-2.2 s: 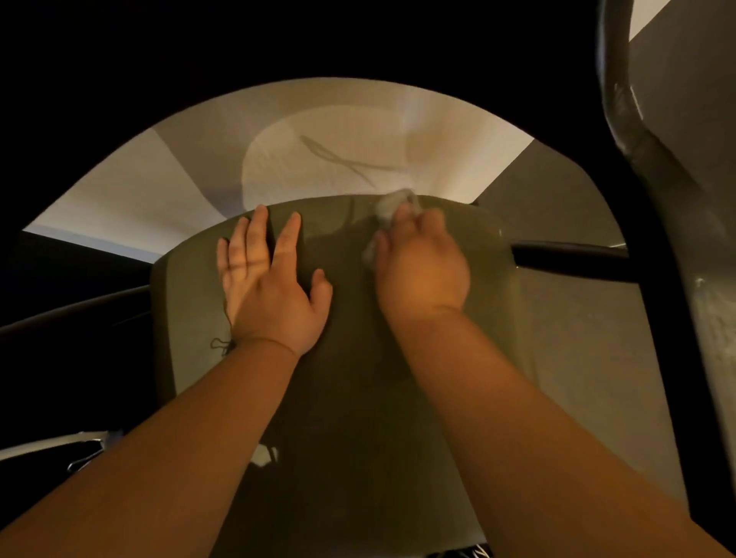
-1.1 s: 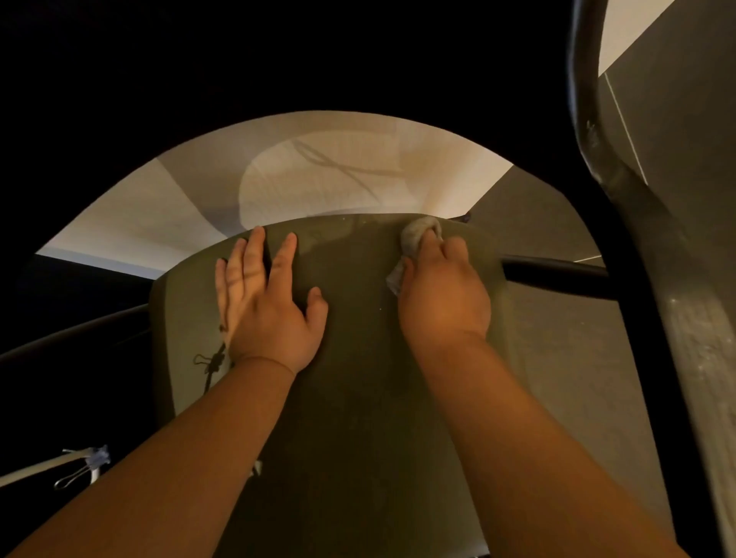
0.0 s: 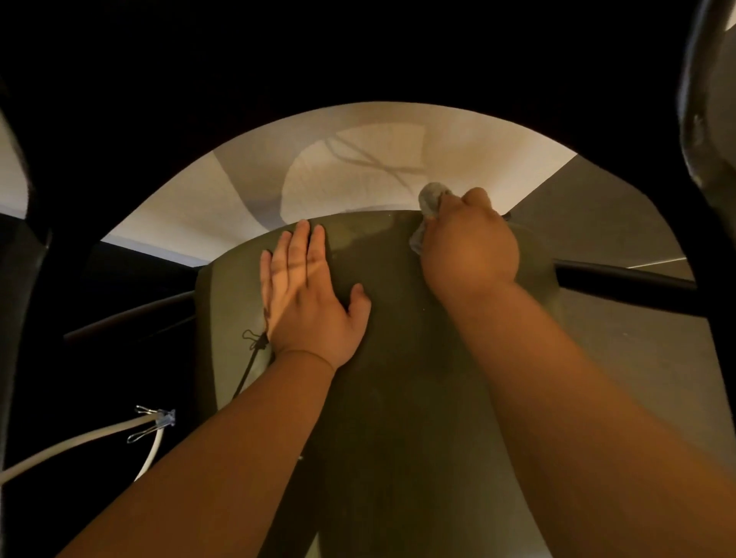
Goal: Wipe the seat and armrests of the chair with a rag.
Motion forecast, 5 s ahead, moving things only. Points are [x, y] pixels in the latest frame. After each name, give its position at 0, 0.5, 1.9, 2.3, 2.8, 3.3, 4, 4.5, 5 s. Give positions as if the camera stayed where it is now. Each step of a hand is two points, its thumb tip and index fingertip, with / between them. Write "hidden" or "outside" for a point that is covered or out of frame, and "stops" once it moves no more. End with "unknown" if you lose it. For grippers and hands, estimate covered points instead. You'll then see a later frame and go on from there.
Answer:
gray rag: [430, 209] [385, 223] [485, 312] [437, 302] [390, 276] [346, 294] [254, 441] [315, 481] [307, 553]
left hand: [354, 282]/[310, 226] [355, 284]/[310, 226] [353, 283]/[305, 227] [348, 281]/[307, 227] [322, 405]/[294, 351] [269, 468]/[216, 424] [270, 499]/[216, 453] [273, 501]/[214, 451] outside/[244, 530]
right hand: [440, 223]/[449, 207] [388, 227]/[401, 208] [460, 347]/[478, 302] [429, 348]/[428, 302] [369, 318]/[366, 269] [327, 340]/[320, 288] [284, 486]/[243, 460] [330, 525]/[305, 489] outside

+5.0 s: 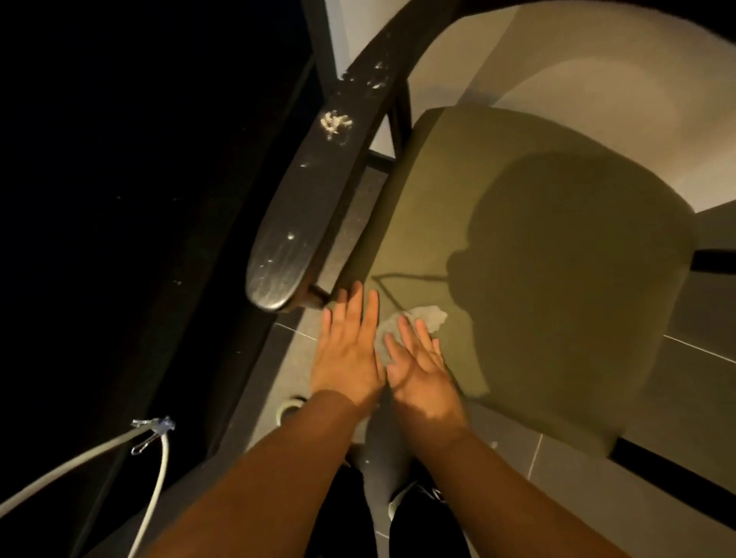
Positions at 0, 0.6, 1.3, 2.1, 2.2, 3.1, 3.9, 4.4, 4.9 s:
gray rag: [407, 329] [290, 302] [284, 244] [299, 207] [286, 227] [322, 157] [343, 115] [363, 82] [394, 41]
left hand: [379, 347]/[368, 292] [246, 342]/[234, 302] [266, 274]/[264, 231] [273, 279]/[271, 228] [275, 280]/[280, 235] [289, 206]/[284, 184] [285, 213]/[286, 189] [312, 149]/[298, 131] [329, 131]/[308, 108]
right hand: [390, 361]/[386, 335] [311, 290]/[298, 259] [301, 308]/[272, 260] [292, 234]/[287, 190] [284, 269]/[276, 224] [318, 188]/[310, 128] [339, 122]/[332, 77] [348, 105]/[353, 42] [379, 53]/[398, 6]

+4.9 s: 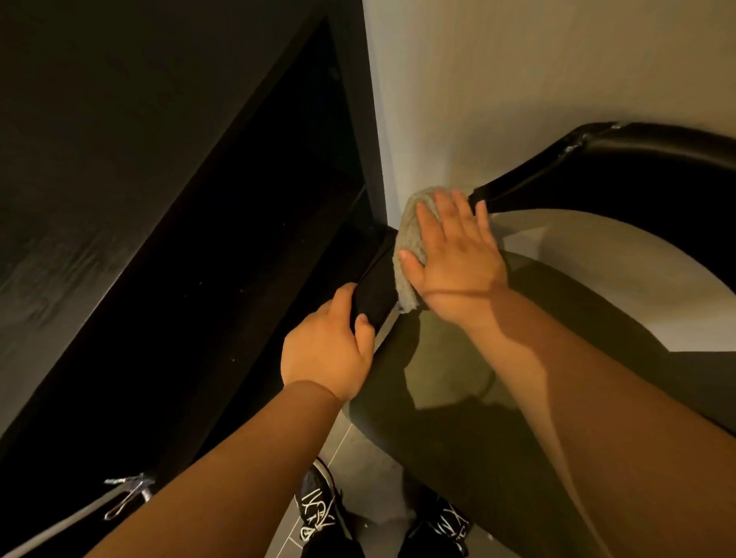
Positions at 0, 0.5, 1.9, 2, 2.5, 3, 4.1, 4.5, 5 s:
gray rag: [419, 236] [437, 222] [459, 209] [468, 202] [488, 215] [549, 180] [505, 202] [515, 184] [523, 174]
left hand: [360, 308]/[349, 279] [369, 304]/[351, 268] [372, 309]/[354, 284] [372, 308]/[354, 283] [368, 312]/[354, 288] [403, 304]/[393, 246] [450, 222]/[456, 198] stops
right hand: [405, 249]/[425, 207] [431, 234]/[448, 191] [441, 231]/[462, 179] [457, 230]/[474, 175] [487, 192]/[505, 184] [577, 146]/[613, 123] [499, 162]/[506, 205] [544, 146]/[578, 198] [532, 168]/[580, 197]

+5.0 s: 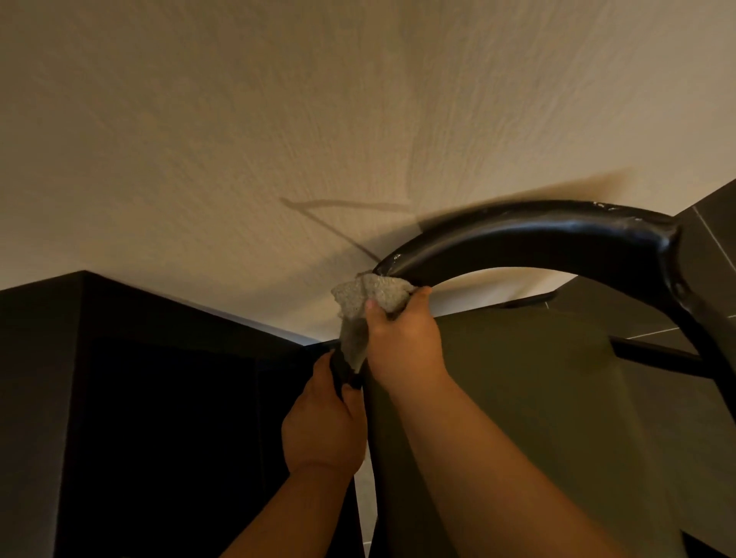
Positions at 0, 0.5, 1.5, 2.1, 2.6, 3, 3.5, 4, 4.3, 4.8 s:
gray rag: [366, 304] [407, 242] [403, 252] [388, 279] [385, 283] [451, 269] [428, 271] [461, 255] [421, 283] [442, 268]
left hand: [344, 379]/[332, 348] [343, 382]/[331, 354] [337, 379]/[318, 349] [339, 378]/[324, 349] [339, 378]/[324, 350] [380, 333]/[354, 299] [378, 319]/[372, 295] [379, 314]/[366, 292] [376, 313]/[366, 300] [374, 314]/[362, 292]
right hand: [368, 302]/[419, 285] [415, 217]/[486, 254] [409, 226]/[464, 266] [392, 257]/[439, 271] [405, 272]/[428, 286] [451, 260]/[497, 265] [426, 258]/[479, 259] [472, 242]/[505, 259] [413, 271]/[463, 268] [416, 268]/[483, 240]

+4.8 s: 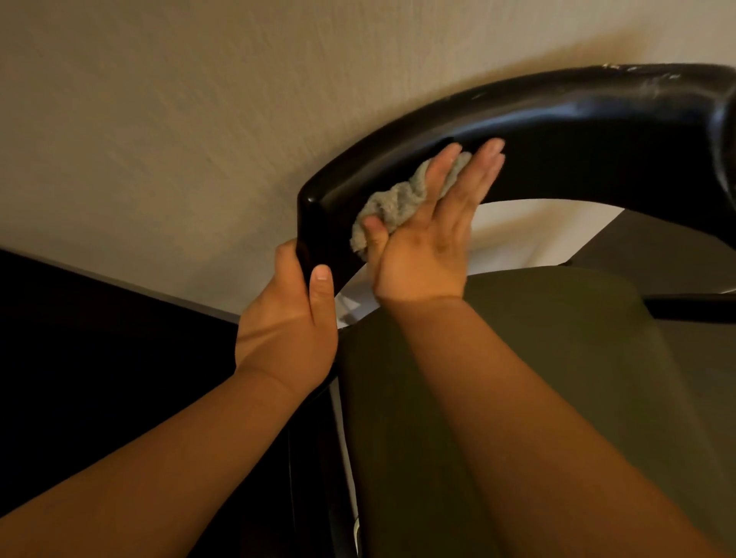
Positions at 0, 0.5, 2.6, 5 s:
gray rag: [405, 200] [441, 168] [527, 125] [615, 173]
left hand: [318, 266]/[308, 245] [319, 269]/[309, 251] [448, 153]/[457, 105] [456, 217]/[485, 130]
right hand: [368, 201]/[456, 156] [413, 181]/[492, 101] [536, 55]/[571, 189] [699, 103]/[631, 181]

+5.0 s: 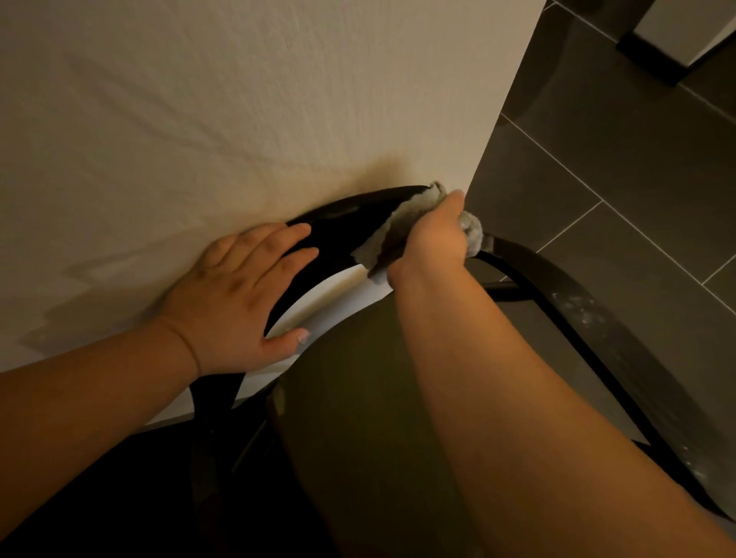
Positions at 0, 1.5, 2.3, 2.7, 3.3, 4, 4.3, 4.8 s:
gray rag: [416, 228] hidden hidden [495, 263] [447, 240] [475, 253] [469, 248] [490, 254]
left hand: [301, 326]/[304, 249] [307, 319]/[308, 234] [416, 230]/[414, 178] [418, 237]/[412, 186] [417, 235]/[410, 180] [423, 233]/[409, 185] [421, 227]/[402, 196] [436, 219]/[397, 208]

